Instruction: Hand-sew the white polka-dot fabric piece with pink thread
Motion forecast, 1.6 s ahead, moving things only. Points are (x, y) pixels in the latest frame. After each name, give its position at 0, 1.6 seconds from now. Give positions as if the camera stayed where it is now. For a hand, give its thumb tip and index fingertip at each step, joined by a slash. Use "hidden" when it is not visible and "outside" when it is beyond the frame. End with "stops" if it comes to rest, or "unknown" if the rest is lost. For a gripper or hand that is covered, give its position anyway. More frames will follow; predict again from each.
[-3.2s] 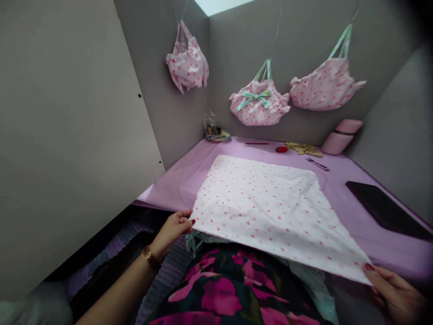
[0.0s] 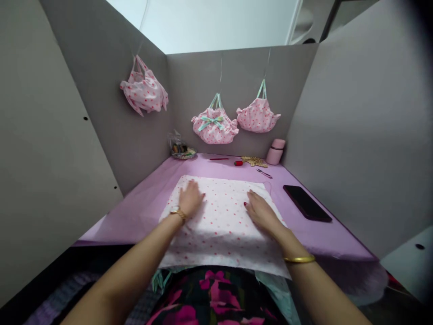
left hand: (204, 196)/(200, 188) (184, 176)/(183, 178)
right hand: (246, 205)/(245, 195) (254, 181)/(250, 181)

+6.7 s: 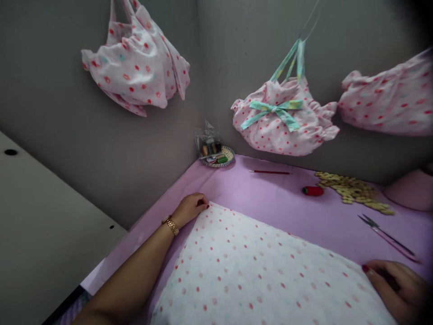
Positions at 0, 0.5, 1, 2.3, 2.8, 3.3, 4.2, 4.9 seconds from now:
white polka-dot fabric piece: (260, 280) (262, 282) (260, 293) (254, 290) (260, 293) (273, 295) outside (256, 261)

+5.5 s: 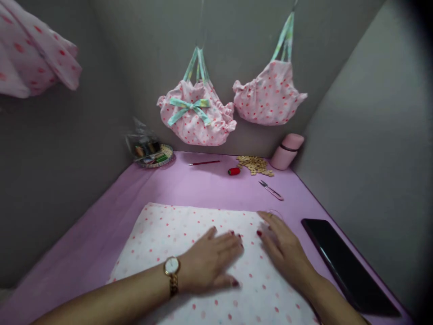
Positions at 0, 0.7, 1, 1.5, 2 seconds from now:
white polka-dot fabric piece: (193, 239) (206, 266) (198, 268) (189, 263) (189, 263)
left hand: (236, 286)/(244, 248) (167, 299)/(192, 258) (179, 245)/(194, 220) (148, 208)/(149, 203) (150, 202)/(146, 208)
right hand: (263, 234)/(258, 215) (246, 253)/(239, 227) (247, 253)/(241, 227) (223, 272)/(212, 245) (225, 270)/(213, 243)

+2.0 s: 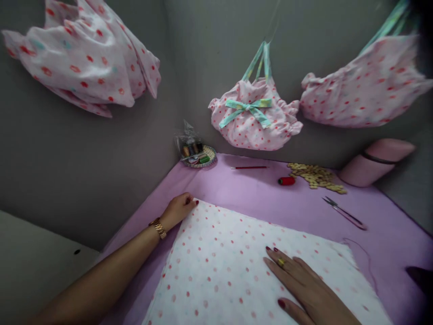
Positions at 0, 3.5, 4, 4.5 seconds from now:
white polka-dot fabric piece: (240, 275) (313, 324) hidden hidden
left hand: (198, 200)/(194, 206) (242, 233)/(240, 238) unknown
right hand: (282, 297)/(267, 260) (406, 272)/(410, 270) unknown

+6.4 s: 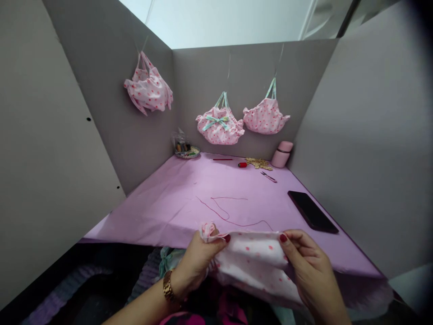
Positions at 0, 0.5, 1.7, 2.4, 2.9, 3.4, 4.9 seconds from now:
white polka-dot fabric piece: (252, 264) (250, 261) (239, 266) (234, 276) (234, 280) (232, 285) (233, 284)
needle with pink thread: (229, 215) (229, 215) (229, 215) (229, 215) (229, 215) (233, 203) (261, 233)
left hand: (231, 238)/(222, 239) (230, 237)/(222, 234) (238, 243)/(244, 242) (240, 252)/(242, 252) (234, 251)/(232, 255) (229, 254)/(228, 251) (220, 251)/(222, 251)
right hand: (281, 238)/(281, 241) (279, 236)/(280, 237) (255, 247)/(255, 248) (251, 246)/(245, 249) (242, 253)/(238, 257) (208, 199)/(208, 202) (276, 222)/(278, 219)

